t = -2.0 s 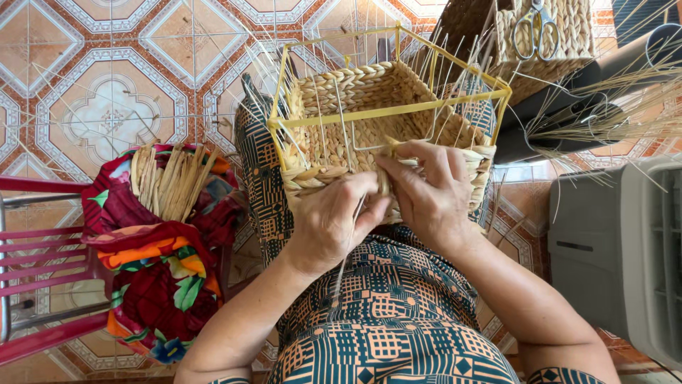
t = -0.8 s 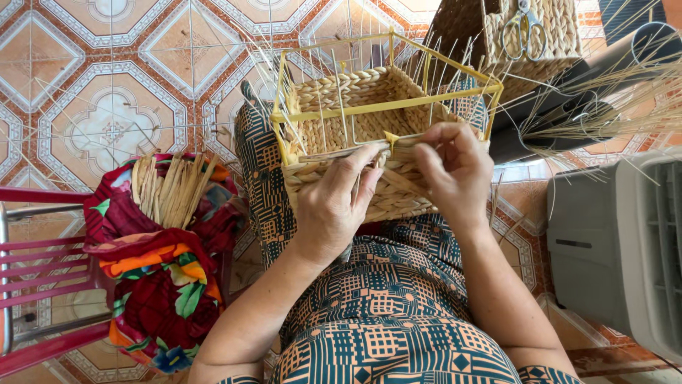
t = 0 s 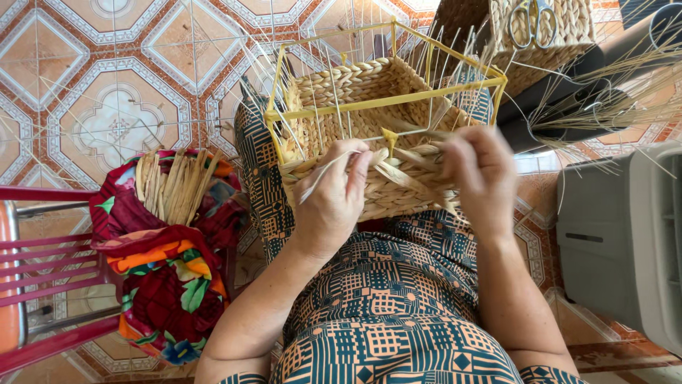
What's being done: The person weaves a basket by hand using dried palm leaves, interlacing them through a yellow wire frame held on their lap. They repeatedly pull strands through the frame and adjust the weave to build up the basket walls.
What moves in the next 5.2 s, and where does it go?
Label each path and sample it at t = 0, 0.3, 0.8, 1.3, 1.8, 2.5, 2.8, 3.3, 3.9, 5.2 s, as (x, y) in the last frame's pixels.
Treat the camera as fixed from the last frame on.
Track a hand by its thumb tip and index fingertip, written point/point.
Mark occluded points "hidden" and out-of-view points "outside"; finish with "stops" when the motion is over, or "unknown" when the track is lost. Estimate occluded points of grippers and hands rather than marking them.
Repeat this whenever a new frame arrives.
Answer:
dried palm leaf strand: (426, 162) (521, 140) (496, 140) (517, 145) (495, 149) (459, 188) (458, 169) (506, 121) (453, 156) (468, 154)
left hand: (370, 154)/(361, 148) (364, 158)/(358, 148) (375, 178)/(396, 159) (401, 155)/(398, 153) (402, 162)/(399, 153) (402, 173)/(409, 162) (401, 156)/(403, 151) (408, 155)/(406, 150) (405, 143)/(405, 141) (164, 173)/(158, 175)
right hand: (456, 144)/(456, 143) (535, 135)/(522, 141) (452, 200)/(456, 191) (445, 214)/(450, 208) (480, 211)/(477, 201) (435, 163)/(445, 159) (478, 170)/(449, 169) (506, 218)/(500, 127) (461, 160)/(479, 154) (559, 174)/(563, 161)

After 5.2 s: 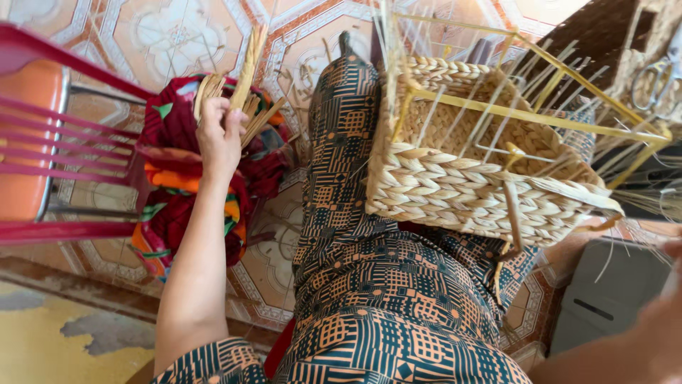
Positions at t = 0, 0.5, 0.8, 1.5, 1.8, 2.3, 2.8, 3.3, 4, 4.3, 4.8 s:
partly woven basket with yellow wire frame: (492, 144) (492, 144) (492, 144) (487, 143) (490, 143) (490, 142) (488, 144) (485, 144) (481, 146) (479, 148) (485, 149)
long dried palm leaf strand: (247, 73) (504, 266) (627, 294) (593, 241) (631, 251) (646, 256) (615, 238) (653, 284) (596, 264) (596, 264) outside
left hand: (239, 102)/(232, 101) (472, 269)/(475, 252) (477, 239)/(485, 226) (511, 193)/(526, 180) (498, 205)/(512, 196) (504, 202)/(513, 198) (519, 193)/(531, 176) (522, 192)/(528, 182) (551, 200)/(557, 192) (536, 192)/(543, 178) (554, 209)/(560, 195)
right hand: (654, 252)/(661, 241) (598, 304)/(578, 265) outside (545, 221)/(565, 206) (536, 206)/(548, 193) (518, 192)/(529, 184) (535, 246)/(547, 234) (546, 195)/(559, 179) (576, 216)/(601, 203) (580, 213)/(603, 213) (588, 237)/(610, 228)

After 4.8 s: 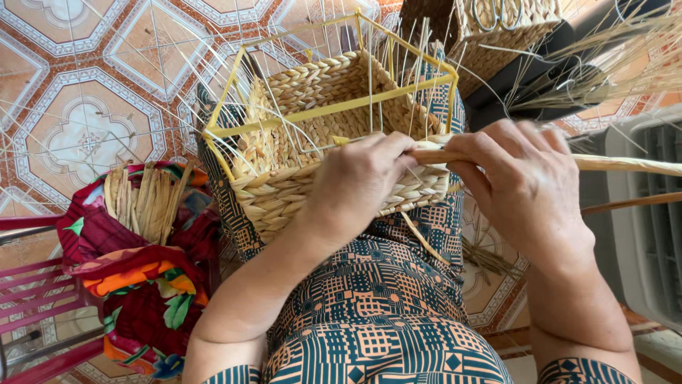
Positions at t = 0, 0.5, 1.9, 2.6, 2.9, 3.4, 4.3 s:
long dried palm leaf strand: (597, 163) (480, 83) (471, 142) (533, 129) (491, 113) (455, 186) (460, 176)
left hand: (412, 156)/(407, 142) (394, 150)/(392, 141) (436, 160)/(436, 151) (422, 143)/(427, 135) (429, 132)/(427, 126) (424, 133)/(427, 128) (436, 166)/(440, 116)
right hand: (450, 167)/(460, 152) (444, 116)/(439, 112) (491, 167)/(488, 145) (508, 96)/(503, 95) (528, 164)/(513, 172) (461, 153)/(484, 117) (468, 189)/(476, 169)

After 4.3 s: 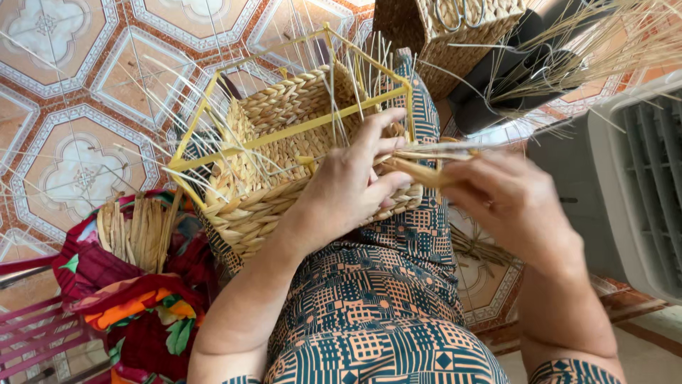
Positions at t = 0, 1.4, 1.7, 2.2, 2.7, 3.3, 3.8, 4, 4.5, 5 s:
partly woven basket with yellow wire frame: (298, 145) (301, 147) (304, 146) (317, 149) (304, 155) (298, 150) (296, 151) (267, 151) (311, 132) (317, 127)
long dried palm leaf strand: (428, 176) (518, 166) (359, 162) (443, 72) (477, 112) (451, 128) (429, 102) (418, 91) (430, 141) (326, 234)
left hand: (404, 169)/(401, 120) (395, 133)/(400, 124) (351, 141)/(361, 131) (170, 205)/(157, 186) (396, 146)/(405, 111) (391, 138)/(399, 125) (420, 115)/(411, 100) (384, 88)/(379, 81) (145, 132)/(95, 107) (209, 169)/(200, 147)
right hand: (438, 187)/(443, 168) (435, 126)/(423, 120) (465, 100)/(454, 103) (482, 90)/(474, 84) (542, 110)/(506, 115) (448, 170)/(442, 144) (423, 110)/(419, 95) (443, 140)/(441, 125) (487, 65)/(471, 49) (420, 142)/(450, 115)

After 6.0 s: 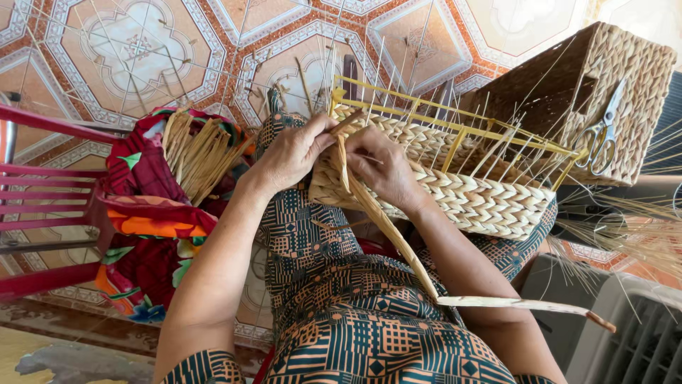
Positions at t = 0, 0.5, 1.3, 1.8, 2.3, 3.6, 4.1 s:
long dried palm leaf strand: (421, 272) (424, 275) (413, 277) (468, 181) (451, 140) (502, 205) (493, 198)
left hand: (333, 137)/(331, 131) (338, 130)/(342, 130) (341, 137)/(344, 133) (351, 146)/(355, 143) (349, 134)/(351, 135) (375, 148)/(375, 143) (365, 145)/(364, 137)
right hand: (345, 155)/(344, 146) (402, 148)/(412, 130) (466, 202)/(467, 177) (406, 159)/(406, 153) (371, 153)/(370, 146) (403, 148)/(402, 139) (397, 143)/(406, 113)

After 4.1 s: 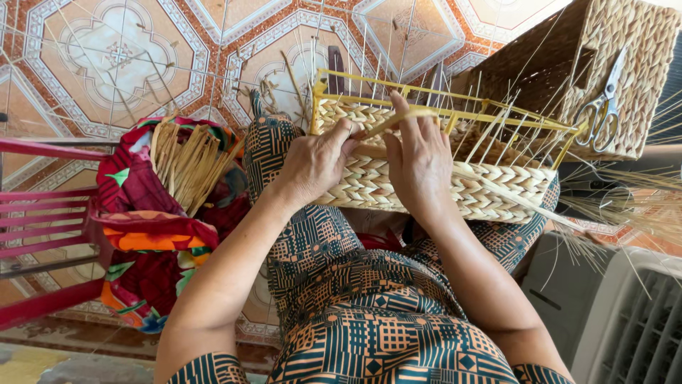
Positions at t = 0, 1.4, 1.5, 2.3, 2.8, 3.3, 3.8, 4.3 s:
partly woven basket with yellow wire frame: (439, 153) (433, 152) (433, 152) (426, 154) (422, 127) (418, 124) (393, 123) (404, 123)
long dried palm leaf strand: (490, 187) (416, 233) (416, 229) (430, 202) stops
metal scissors: (605, 103) (605, 103) (605, 103) (605, 103) (605, 103) (605, 103) (614, 100) (582, 149)
left hand: (355, 140)/(353, 132) (373, 135)/(365, 140) (368, 133)/(368, 132) (306, 128)/(303, 105) (314, 91)/(313, 67) (300, 82)/(308, 68) (282, 122)/(290, 111) (301, 92)/(265, 45)
right hand: (387, 136)/(394, 104) (416, 173)/(418, 168) (431, 177)/(436, 176) (543, 167)/(523, 178) (560, 134)/(542, 129) (599, 116)/(588, 107) (619, 117)/(646, 92) (587, 194)/(627, 177)

